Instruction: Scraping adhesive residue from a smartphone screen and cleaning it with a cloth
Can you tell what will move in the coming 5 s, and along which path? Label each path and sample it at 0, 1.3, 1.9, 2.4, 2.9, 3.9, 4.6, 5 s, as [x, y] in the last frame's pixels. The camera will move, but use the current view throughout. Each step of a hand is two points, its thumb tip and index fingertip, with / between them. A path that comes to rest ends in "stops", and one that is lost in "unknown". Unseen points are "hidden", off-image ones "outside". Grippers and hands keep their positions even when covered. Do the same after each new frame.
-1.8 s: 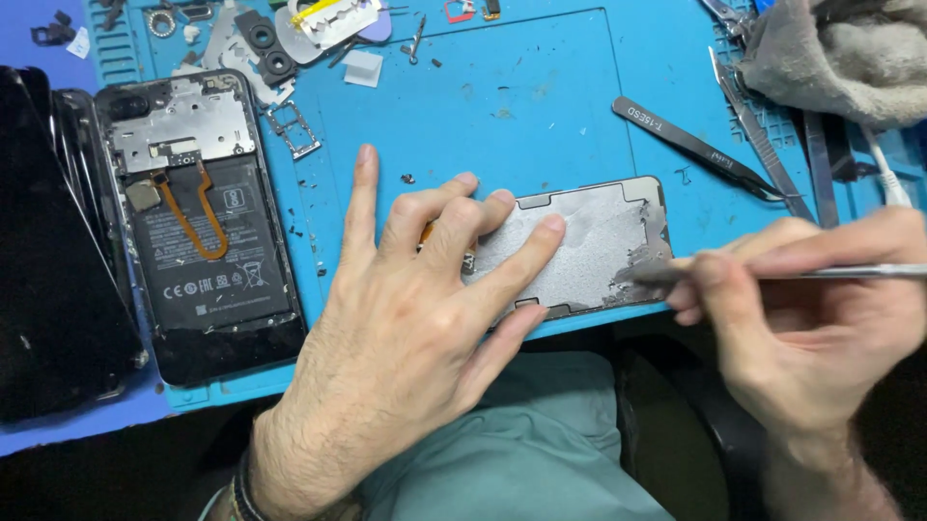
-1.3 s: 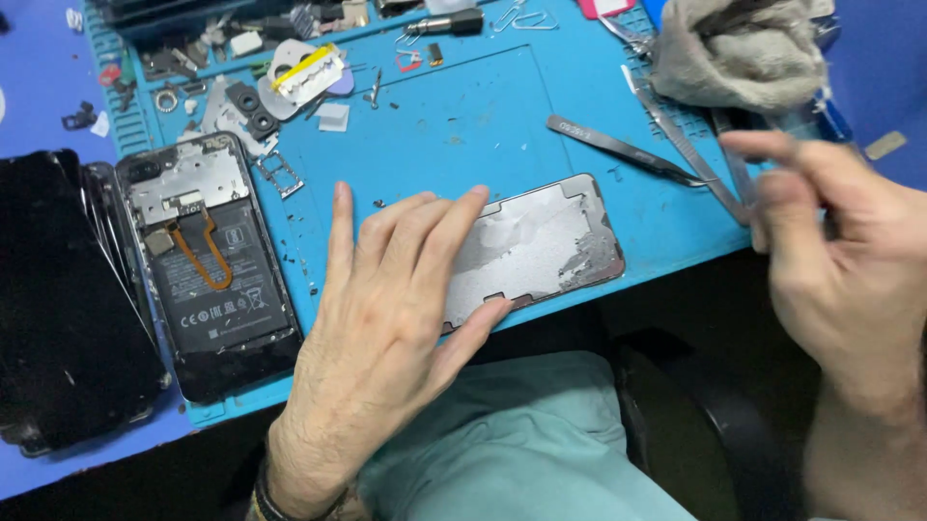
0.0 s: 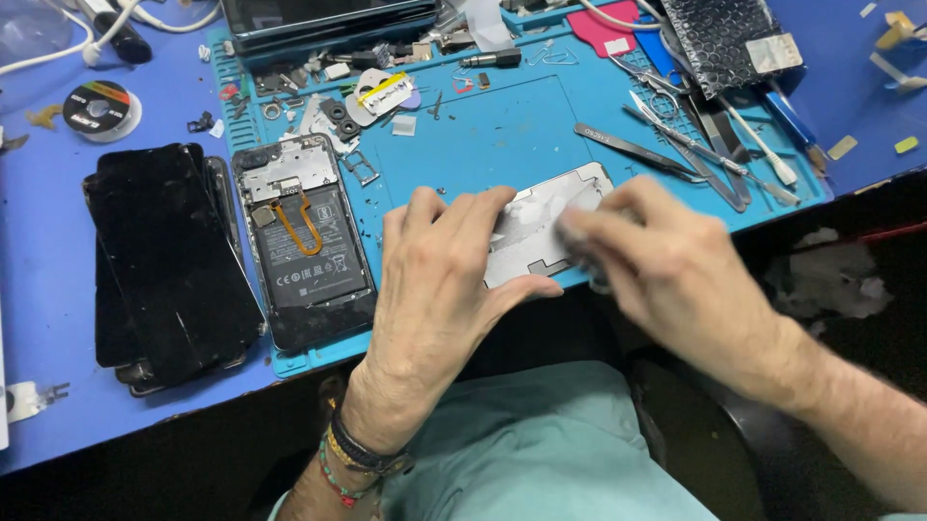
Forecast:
smartphone screen with orange flex cable: [524, 233] [547, 229] [551, 228] [559, 217] [581, 209] [560, 208] stops
grey cleaning cloth: [587, 246] [605, 183] [519, 273] [641, 414] [736, 106] [727, 135] [735, 130] [724, 72]
black tweezers: [637, 152] [637, 152] [637, 152] [637, 152] [637, 152] [707, 156] [677, 132] [677, 132]
left hand: [563, 292]/[508, 199] [512, 294]/[471, 196] [513, 302]/[451, 199] [507, 291]/[461, 193] [619, 238]/[577, 164] [610, 244]/[565, 163] [596, 257]/[557, 164] [600, 268]/[559, 169]
right hand: [588, 242]/[568, 218] [622, 185]/[598, 155] [556, 281]/[508, 261] [648, 432]/[609, 435] [723, 128]/[736, 85] [731, 182]/[732, 160] [702, 137]/[743, 119] [736, 111]/[718, 101]

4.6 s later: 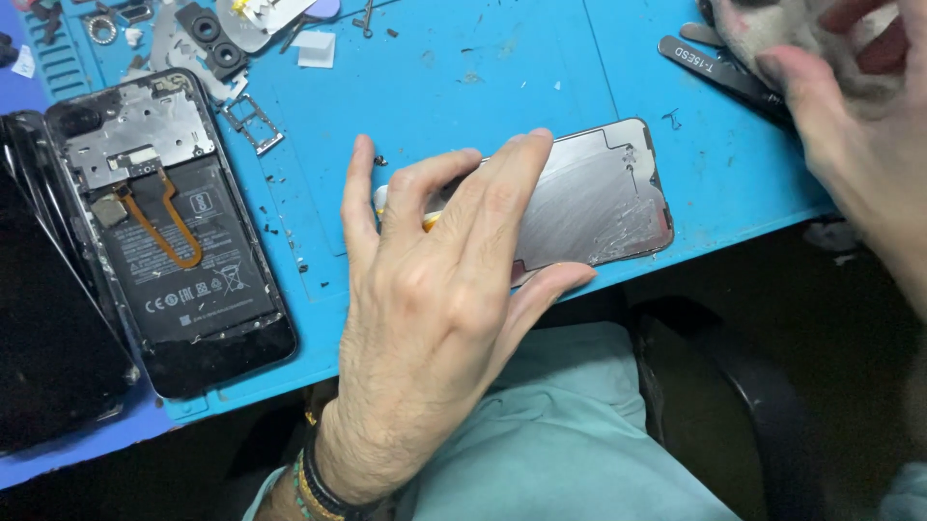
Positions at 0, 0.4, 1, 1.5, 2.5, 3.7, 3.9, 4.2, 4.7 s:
smartphone screen with orange flex cable: [536, 210] [542, 210] [529, 225] [540, 235] [440, 214] [496, 228] [504, 235] [512, 244] [514, 252]
grey cleaning cloth: [826, 43] outside stops
razor blade with yellow tape: [268, 7] [268, 7] outside outside [700, 117] [595, 143] [598, 136] [596, 150] [591, 164]
left hand: [591, 276]/[536, 143] [596, 288]/[537, 157] [612, 274]/[539, 148] [594, 211]/[596, 171] outside [400, 73]/[548, 105] [429, 64]/[561, 116] [441, 75]/[575, 133] [455, 71]/[563, 129]
right hand: [772, 55]/[843, 27] [853, 29]/[823, 7] [264, 26]/outside outside [714, 109]/[742, 107] [596, 124]/[624, 85] [596, 118]/[629, 79] [595, 125]/[625, 103] [591, 142]/[617, 123]

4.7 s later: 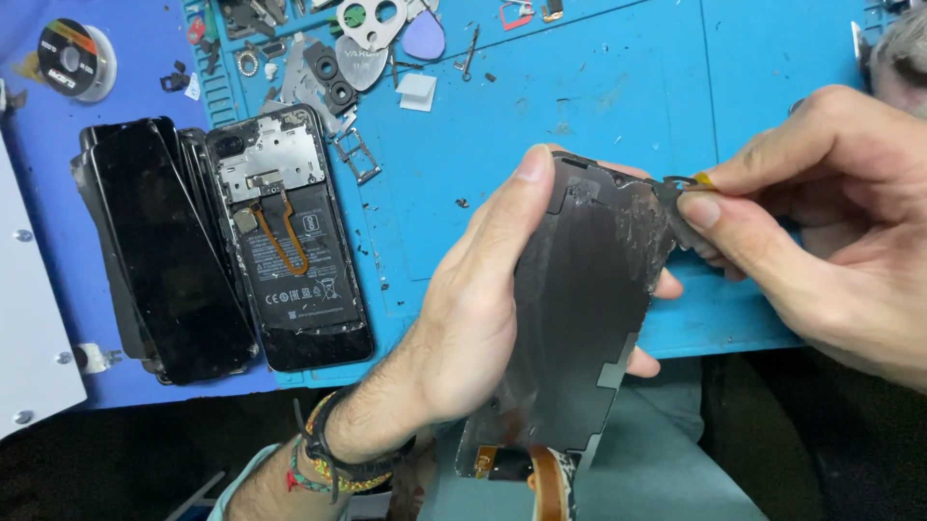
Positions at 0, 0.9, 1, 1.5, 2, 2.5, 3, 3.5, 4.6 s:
smartphone screen with orange flex cable: [574, 314] [582, 303] [586, 306] [589, 316] [583, 317] [591, 322] [599, 326] [592, 330] [594, 332]
razor blade with yellow tape: [684, 214] [703, 204] [704, 203] [694, 205] [684, 210] [700, 203] [678, 206] [666, 202] [673, 198]
left hand: [538, 149]/[653, 194] [510, 156]/[658, 219] [516, 161]/[659, 221] [527, 166]/[663, 223] [534, 169]/[656, 204] [526, 173]/[649, 185] [552, 187]/[649, 217] [525, 178]/[657, 212] [538, 227]/[580, 205]
right hand: [686, 199]/[721, 185] [707, 188]/[744, 164] [704, 188]/[746, 165] [698, 190]/[741, 173] [689, 206]/[724, 185] [697, 190]/[733, 171] [684, 201]/[711, 184] [676, 188]/[698, 179] [681, 192]/[703, 176]

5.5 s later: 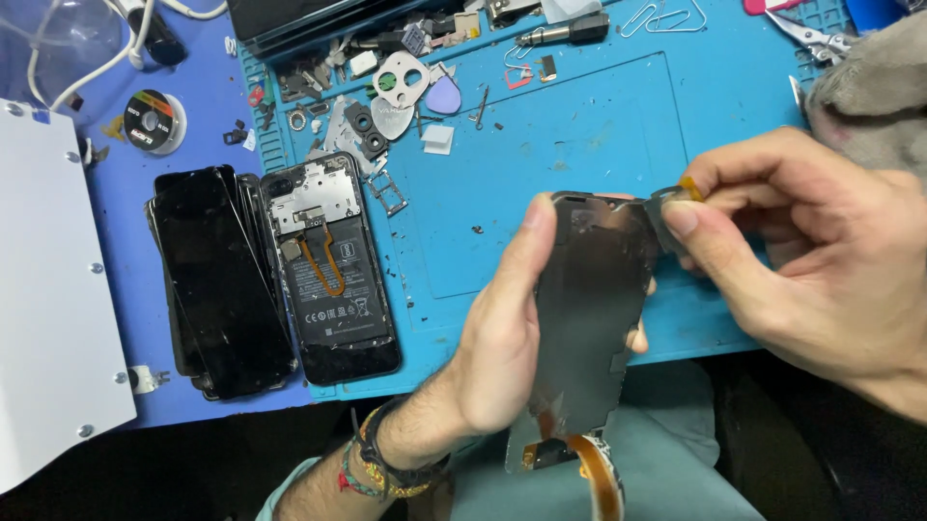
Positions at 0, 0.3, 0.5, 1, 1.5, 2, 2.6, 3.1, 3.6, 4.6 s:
smartphone screen with orange flex cable: [585, 330] [590, 333] [591, 336] [581, 323] [584, 325] [532, 255] [504, 254] [499, 249] [513, 255] [547, 262]
razor blade with yellow tape: [666, 217] [656, 222] [659, 221] [667, 222] [652, 221] [752, 158] [773, 183] [680, 222] [682, 183] [657, 134]
left hand: [535, 200]/[649, 250] [530, 208]/[654, 249] [551, 209]/[667, 256] [523, 214]/[596, 202] [544, 231]/[584, 230] [414, 160]/[575, 128] [389, 171]/[556, 172] [376, 190]/[526, 126] [390, 188]/[571, 134] [473, 182]/[612, 183]
right hand: [669, 204]/[687, 196] [663, 212]/[677, 202] [665, 209]/[678, 198] [676, 204]/[693, 202] [665, 206]/[676, 207] [756, 154]/[747, 156] [761, 181]/[758, 174] [676, 208]/[699, 179] [689, 169]/[706, 149] [657, 137]/[682, 98]

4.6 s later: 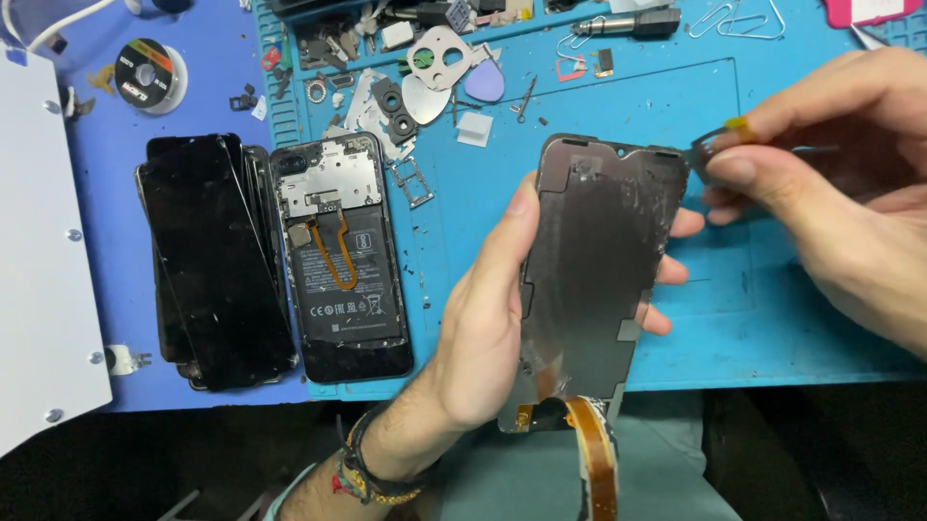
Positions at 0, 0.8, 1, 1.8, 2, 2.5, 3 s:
smartphone screen with orange flex cable: [591, 281] [587, 205] [479, 239] [491, 260] [496, 251] [488, 241] [467, 228]
razor blade with yellow tape: [714, 151] [794, 231] [672, 301] [695, 268] [675, 271] [681, 261] [696, 265]
left hand: [522, 187]/[667, 200] [556, 416]/[544, 263] [388, 315]/[583, 122] [313, 298]/[576, 94] [324, 257]/[567, 106] [317, 236]/[542, 113] [308, 222]/[515, 100]
right hand: [714, 154]/[747, 115] [796, 244]/[805, 254] [691, 312]/[693, 322] [697, 272]/[707, 283] [687, 271]/[688, 288] [711, 259]/[717, 260] [707, 249]/[740, 241]

